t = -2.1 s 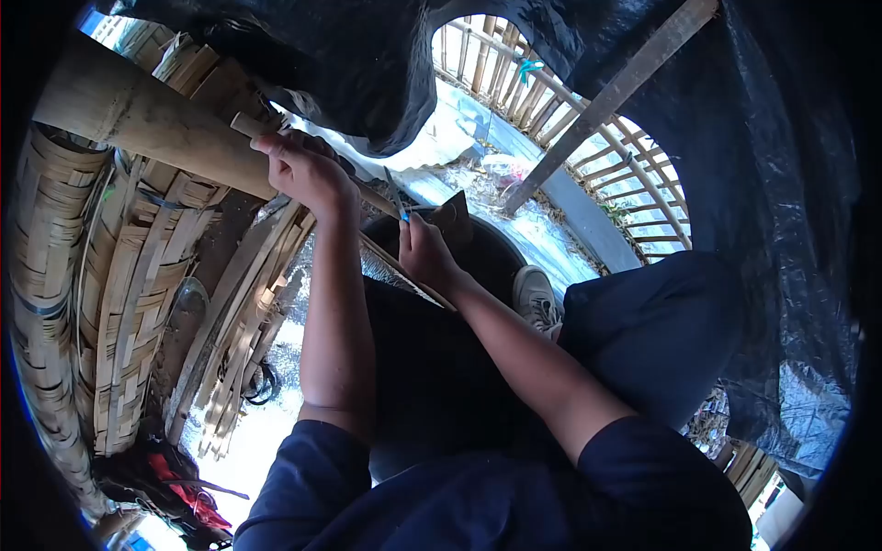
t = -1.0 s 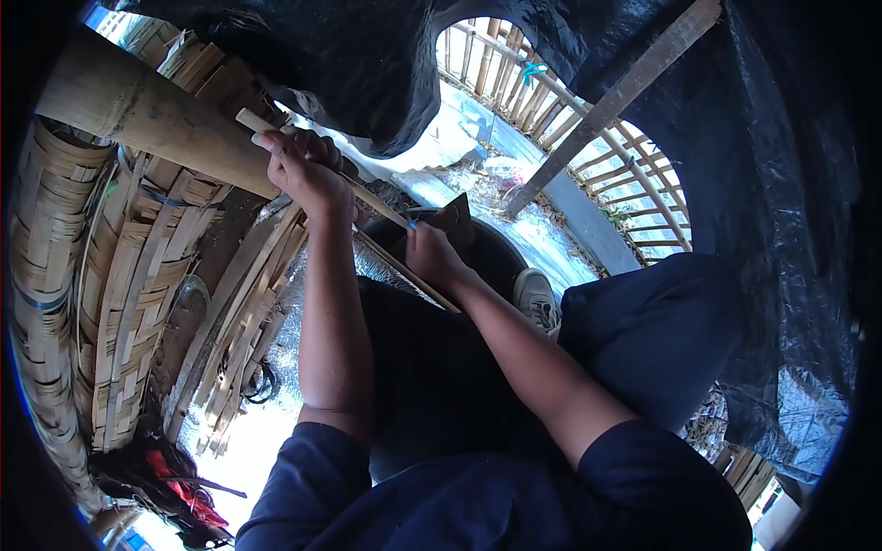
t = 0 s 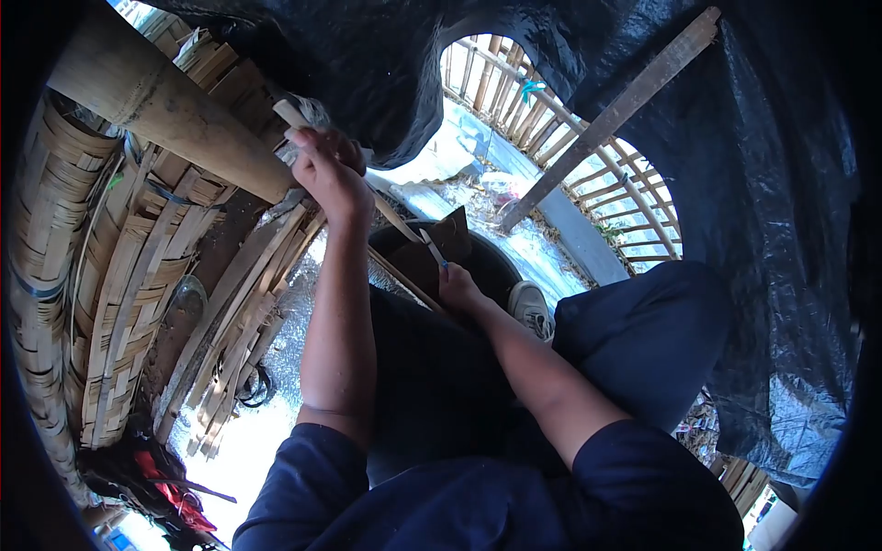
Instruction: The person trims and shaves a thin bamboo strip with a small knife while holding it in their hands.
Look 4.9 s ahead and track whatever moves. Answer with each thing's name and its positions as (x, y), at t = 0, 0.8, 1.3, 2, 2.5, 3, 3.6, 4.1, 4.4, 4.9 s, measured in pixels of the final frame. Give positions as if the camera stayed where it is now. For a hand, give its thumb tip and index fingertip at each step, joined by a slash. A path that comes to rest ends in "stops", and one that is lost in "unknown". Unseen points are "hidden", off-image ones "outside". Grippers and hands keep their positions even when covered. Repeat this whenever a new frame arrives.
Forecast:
thin bamboo strip: (367, 190) (380, 177) (376, 175) (391, 179) (401, 189) (408, 190) (391, 188) (380, 191) (378, 185) (374, 184)
small blue-handled knife: (440, 259) (441, 221) (447, 227) (462, 232) (423, 220) (421, 230) (428, 224) (432, 219) (400, 216) (397, 212)
left hand: (292, 130)/(336, 154) (290, 138)/(352, 146) (296, 113)/(349, 131) (295, 109)/(351, 152) (303, 123)/(334, 175) (289, 119)/(349, 178) (249, 135)/(302, 165) (234, 155)/(289, 171) (238, 143)/(290, 162) (234, 143)/(286, 160)
right hand: (441, 264)/(444, 269) (440, 233)/(439, 241) (450, 231)/(449, 239) (465, 226)/(459, 247) (425, 217)/(415, 235) (419, 210)/(408, 227) (429, 219)/(422, 237) (434, 223)/(432, 246) (398, 226)/(400, 220) (404, 217)/(401, 227)

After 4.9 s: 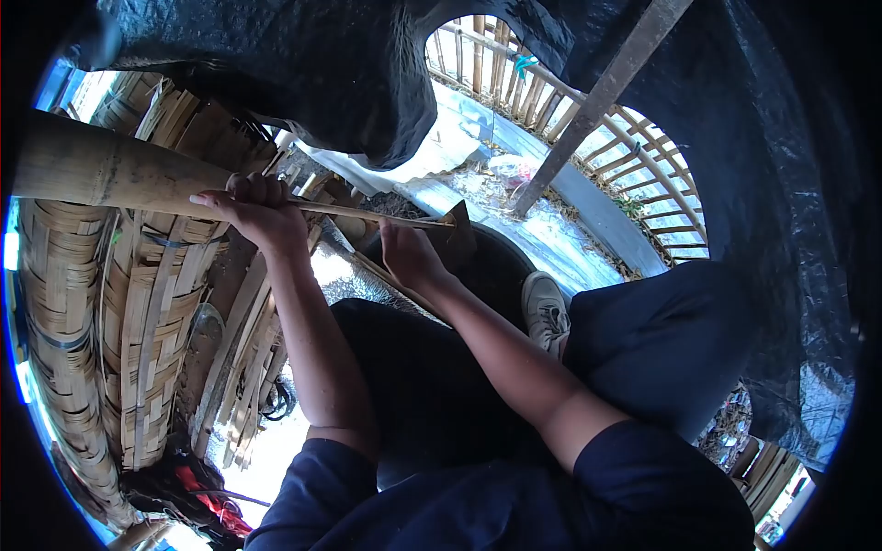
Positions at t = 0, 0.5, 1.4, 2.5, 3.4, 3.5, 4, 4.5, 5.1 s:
thin bamboo strip: (338, 209) (335, 209) (333, 188) (326, 210) (326, 212) (327, 207) (322, 208) (321, 232) (295, 198)
small blue-handled knife: (383, 223) (407, 225) (446, 220) (378, 211) (372, 206) (355, 199) hidden hidden outside
long wooden plank: (601, 99) (601, 99) (601, 99) (601, 99) (601, 99) (601, 99) (601, 99) (601, 99) outside
left hand: (195, 200)/(246, 204) (193, 196)/(245, 202) (223, 173)/(262, 168) (211, 209)/(248, 210) (208, 218)/(251, 215) (214, 208)/(261, 207) (213, 200)/(252, 200) (215, 222)/(253, 223) (211, 181)/(254, 186)
right hand: (390, 228)/(391, 236) (406, 227)/(410, 244) (449, 220)/(448, 246) (377, 212)/(392, 229) (368, 203)/(385, 229) (362, 200)/(376, 224) (385, 199)/(408, 221) (378, 222)/(396, 221) (299, 5)/outside

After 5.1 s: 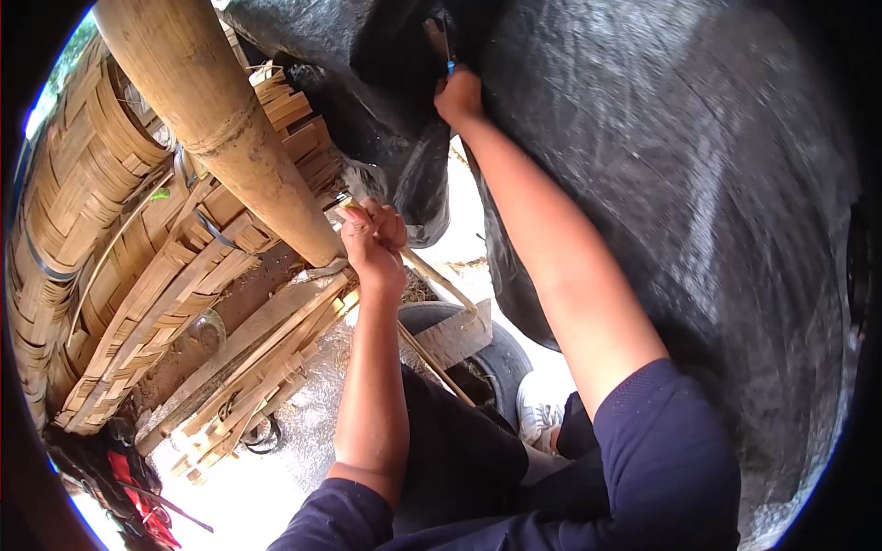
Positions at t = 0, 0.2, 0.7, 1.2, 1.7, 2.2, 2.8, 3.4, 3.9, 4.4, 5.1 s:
thin bamboo strip: (419, 263) (410, 246) (407, 230) (414, 240) (426, 269) (445, 260) (447, 258) (458, 288) (482, 307) (439, 281) (459, 275)
small blue-handled knife: (451, 62) (454, 55) (452, 56) (463, 79) (703, 245) (728, 169) (690, 154) (516, 281) (465, 288) (435, 293) (454, 284)
long wooden plank: (440, 48) (440, 49) (442, 56) (448, 93) (637, 259) (656, 222) (638, 211) (644, 233) stops
left hand: (341, 209)/(371, 233) (343, 204)/(373, 227) (345, 204)/(379, 228) (345, 197)/(373, 217) (343, 207)/(364, 226) (356, 201)/(376, 221) (353, 193)/(383, 215) (363, 239)/(387, 253) (393, 289)/(421, 297) (334, 240)/(367, 257) (363, 231)/(399, 246)
right hand: (439, 74)/(448, 74) (446, 72)/(454, 61) (448, 66)/(454, 58) (455, 96)/(470, 90) (664, 203)/(688, 237) (700, 156)/(716, 179) (668, 154)/(679, 161) (493, 272)/(506, 293) (475, 286)/(464, 307) (439, 299)/(435, 321) (460, 286)/(450, 313)

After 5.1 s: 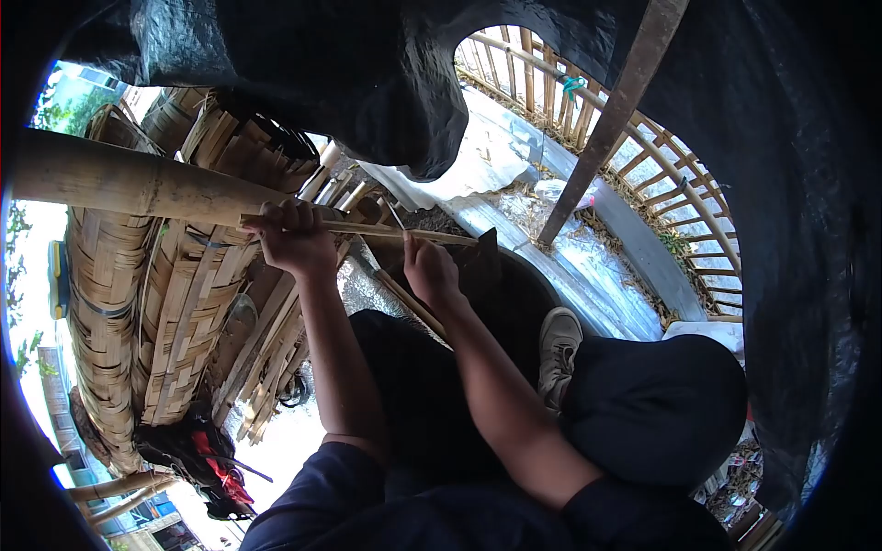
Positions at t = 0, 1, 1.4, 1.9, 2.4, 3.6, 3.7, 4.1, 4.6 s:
small blue-handled knife: (404, 230) (430, 233) (417, 230) (431, 227) (430, 230) (363, 220) (372, 222) (373, 222) (405, 226)
right hand: (404, 232)/(411, 260) (425, 238)/(433, 253) (414, 235)/(422, 256) (428, 227)/(433, 247) (431, 228)/(437, 258) (367, 221)/(383, 262) (378, 221)/(389, 260) (377, 225)/(392, 265) (403, 228)/(415, 263)

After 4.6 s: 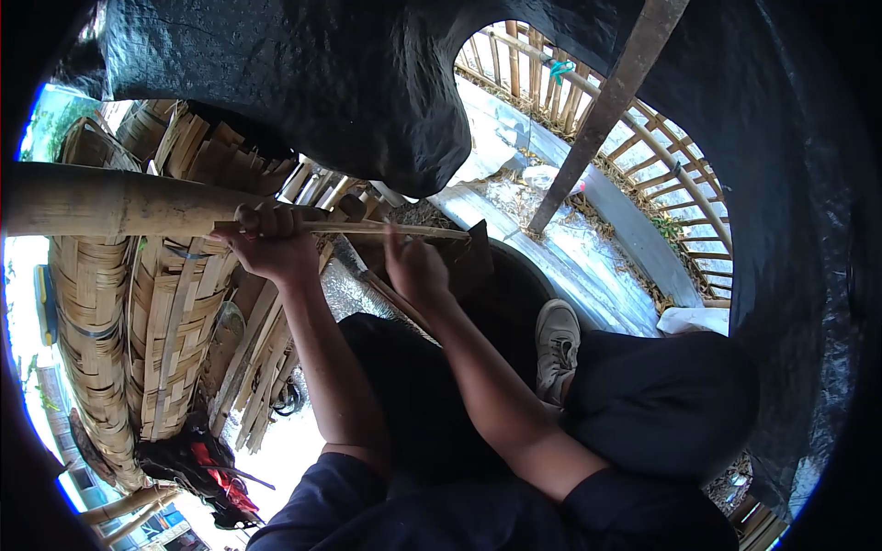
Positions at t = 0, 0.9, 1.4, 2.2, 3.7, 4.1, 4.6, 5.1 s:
thin bamboo strip: (342, 227) (342, 233) (346, 229) (347, 227) (365, 219) stops
small blue-handled knife: (390, 226) (385, 230) (360, 227) (398, 227) (407, 210) (365, 219) (392, 219) (413, 219)
left hand: (209, 238)/(255, 231) (207, 240)/(251, 232) (212, 235)/(261, 230) (210, 240)/(260, 232) (222, 241)/(279, 238) (226, 238)/(280, 236) (225, 236)/(276, 231) (222, 231)/(274, 227)
right hand: (388, 229)/(403, 264) (388, 234)/(397, 266) (369, 234)/(376, 273) (399, 236)/(407, 262) (408, 210)/(424, 245) (372, 228)/(379, 240) (377, 233)/(385, 247) (417, 221)/(424, 236)

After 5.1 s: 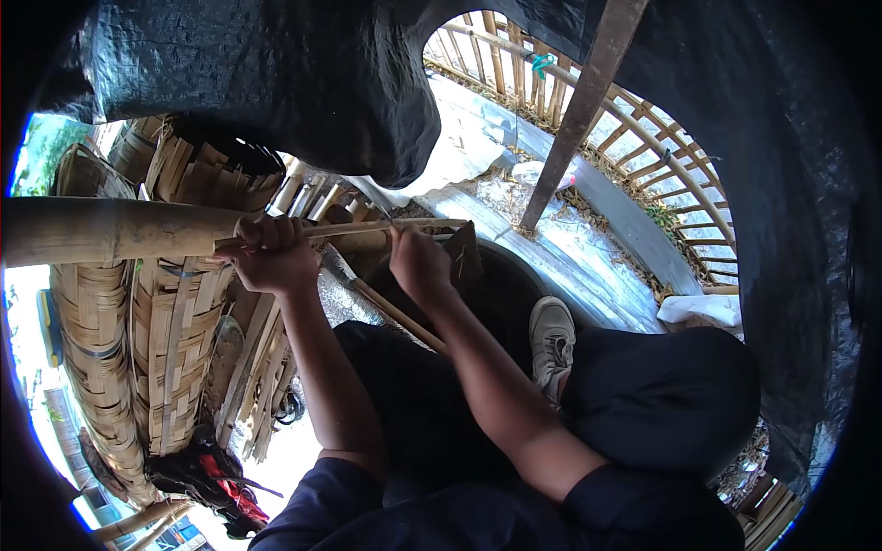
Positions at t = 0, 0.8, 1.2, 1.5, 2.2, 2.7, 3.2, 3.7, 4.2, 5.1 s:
thin bamboo strip: (342, 229) (357, 244) (344, 238) (335, 248) (300, 281) (290, 316) (285, 336) (291, 297) (286, 350) (292, 289)
small blue-handled knife: (394, 226) (409, 245) (398, 231) (404, 243) (407, 243) (394, 272) (383, 266) stops
left hand: (207, 252)/(255, 245) (227, 231)/(277, 231) (206, 254)/(262, 246) (199, 260)/(260, 255) (232, 245)/(299, 250) (237, 281)/(300, 290) (222, 287)/(279, 285) (251, 297)/(312, 299) (212, 315)/(266, 306) (247, 282)/(299, 284)
right hand: (397, 228)/(407, 242) (414, 269)/(416, 266) (406, 254)/(407, 256) (408, 254)/(415, 260) (410, 250)/(423, 256) (402, 300)/(410, 282) (393, 296)/(404, 284) (394, 279)/(401, 266) (387, 288)/(390, 271) (385, 288)/(394, 272)

